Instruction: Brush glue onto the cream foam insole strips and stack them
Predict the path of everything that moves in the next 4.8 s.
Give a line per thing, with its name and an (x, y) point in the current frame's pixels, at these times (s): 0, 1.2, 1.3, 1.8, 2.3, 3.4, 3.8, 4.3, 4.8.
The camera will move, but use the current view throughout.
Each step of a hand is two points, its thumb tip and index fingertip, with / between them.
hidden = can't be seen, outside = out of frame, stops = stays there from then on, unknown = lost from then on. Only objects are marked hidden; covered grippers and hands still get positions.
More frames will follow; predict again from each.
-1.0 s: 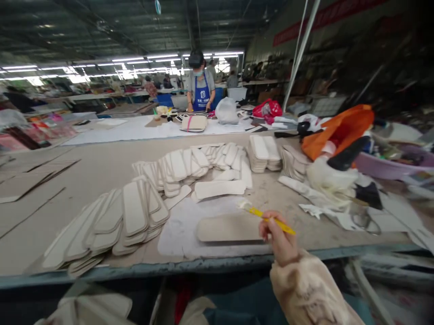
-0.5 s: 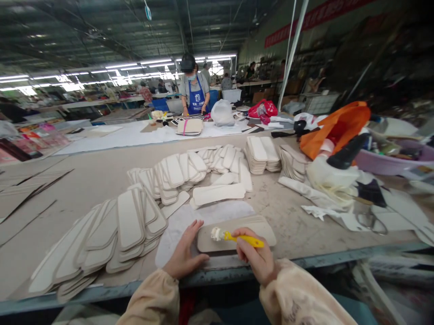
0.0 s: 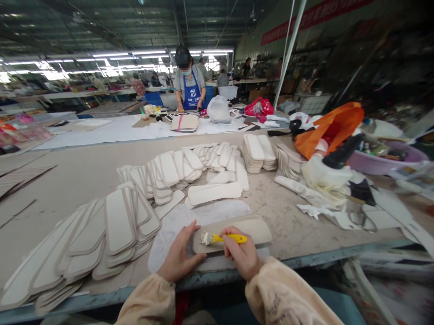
yellow glue brush: (224, 238) (225, 243) (230, 241) (285, 231) (224, 265) (247, 235) (284, 229) (314, 216) (319, 215)
left hand: (202, 254)/(195, 222) (203, 254)/(194, 222) (203, 253)/(195, 222) (202, 252)/(196, 222) (202, 252)/(194, 221) (201, 252)/(193, 221) (202, 251)/(195, 223) (202, 207)/(202, 196) (202, 193)/(203, 194)
right hand: (225, 235)/(221, 239) (226, 240)/(222, 244) (234, 238)/(229, 241) (282, 229)/(277, 230) (222, 271)/(215, 269) (246, 236)/(240, 237) (285, 225)/(278, 227) (318, 218)/(306, 214) (318, 217)/(308, 210)

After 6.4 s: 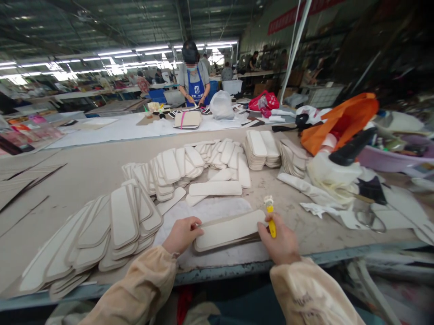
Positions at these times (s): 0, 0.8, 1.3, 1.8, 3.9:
yellow glue brush: (271, 218) (270, 213) (270, 220) (278, 216) (284, 221)
beige insole backing piece: (231, 242) (231, 242) (231, 242) (231, 242) (258, 269)
cream foam strip: (231, 229) (230, 231) (231, 232) (232, 231) (259, 266)
right hand: (261, 224)/(265, 222) (261, 227)/(260, 225) (259, 229)/(263, 228) (268, 224)/(273, 224) (268, 223)/(282, 224)

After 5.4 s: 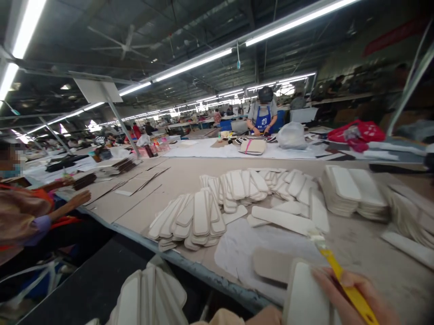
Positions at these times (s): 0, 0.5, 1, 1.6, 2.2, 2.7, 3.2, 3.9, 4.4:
yellow glue brush: (341, 276) (346, 276) (351, 275) (316, 272) (329, 271) (319, 292) (291, 269) (296, 268) (324, 272)
beige insole backing piece: (309, 302) (237, 238) (201, 207) (204, 209) stops
cream foam strip: (309, 301) (237, 237) (202, 205) (204, 208) stops

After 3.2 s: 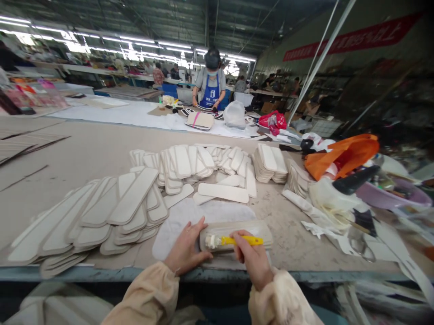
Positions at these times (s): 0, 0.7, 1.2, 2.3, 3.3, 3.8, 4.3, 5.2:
yellow glue brush: (233, 241) (237, 238) (256, 234) (285, 239) (243, 252) (288, 240) (332, 244) (332, 238)
right hand: (235, 232)/(232, 238) (238, 231)/(236, 236) (254, 226)/(252, 231) (281, 237)/(276, 233) (244, 251)/(238, 251) (288, 236)/(278, 238) (337, 242)/(316, 239) (338, 236)/(318, 235)

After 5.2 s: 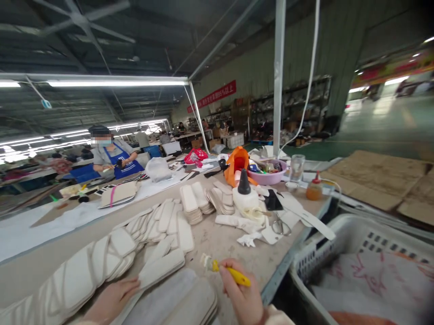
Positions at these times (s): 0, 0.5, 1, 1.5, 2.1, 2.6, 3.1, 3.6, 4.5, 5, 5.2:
yellow glue brush: (226, 270) (228, 264) (215, 277) (205, 286) (205, 280) (206, 280) (207, 282) (209, 276) (206, 282) (207, 286) (207, 286)
cream foam strip: (155, 274) (147, 282) outside outside (141, 304) (139, 307) (143, 304) (135, 318) stops
cream foam strip: hidden (151, 279) (151, 279) (151, 279) (151, 279) (151, 279) (151, 279) (136, 288) outside outside outside
left hand: (139, 287)/(144, 287) (121, 305)/(127, 301) outside outside outside outside/(107, 324) outside/(120, 324) outside/(81, 324) outside outside outside
right hand: (224, 268)/(220, 273) (219, 276)/(221, 269) (200, 288)/(214, 283) (193, 293)/(204, 295) (194, 289)/(202, 286) (198, 288)/(203, 289) (198, 290)/(201, 291) (199, 289)/(205, 285) (192, 290)/(206, 286) (198, 300)/(205, 293) (200, 299)/(206, 293)

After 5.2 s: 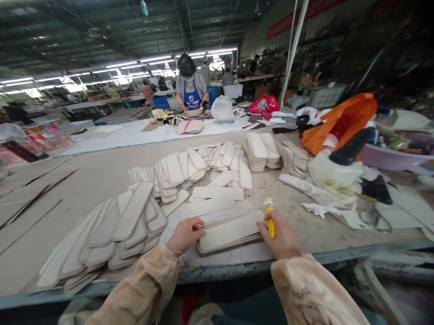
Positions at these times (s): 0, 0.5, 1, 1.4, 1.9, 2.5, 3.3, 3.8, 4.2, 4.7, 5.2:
yellow glue brush: (270, 218) (268, 218) (270, 216) (234, 233) (275, 223) (280, 223) (284, 240) (276, 239) (278, 236) (270, 235) (269, 237)
beige insole backing piece: (232, 241) (232, 241) (232, 241) (232, 241) (232, 241) (238, 231) (248, 228) (243, 224) (238, 221) (231, 219) (230, 220)
cream foam strip: (231, 231) (230, 231) (229, 232) (232, 234) (232, 232) (235, 229) (243, 223) (239, 219) (234, 216) (228, 215) (227, 216)
left hand: (204, 233)/(204, 226) (204, 230)/(205, 228) (204, 230)/(205, 230) (203, 229)/(204, 226) (205, 228)/(205, 228) (216, 209)/(209, 203) (230, 195)/(227, 190) (230, 192)/(224, 189) (221, 189)/(218, 186) (210, 190)/(209, 186) (213, 187)/(212, 186)
right hand: (261, 222)/(266, 222) (262, 222)/(264, 223) (267, 223)/(265, 221) (225, 248)/(229, 240) (263, 228)/(268, 226) (268, 232)/(276, 228) (272, 240)/(278, 247) (266, 241)/(272, 248) (268, 240)/(275, 244) (257, 244)/(267, 241) (256, 243)/(266, 242)

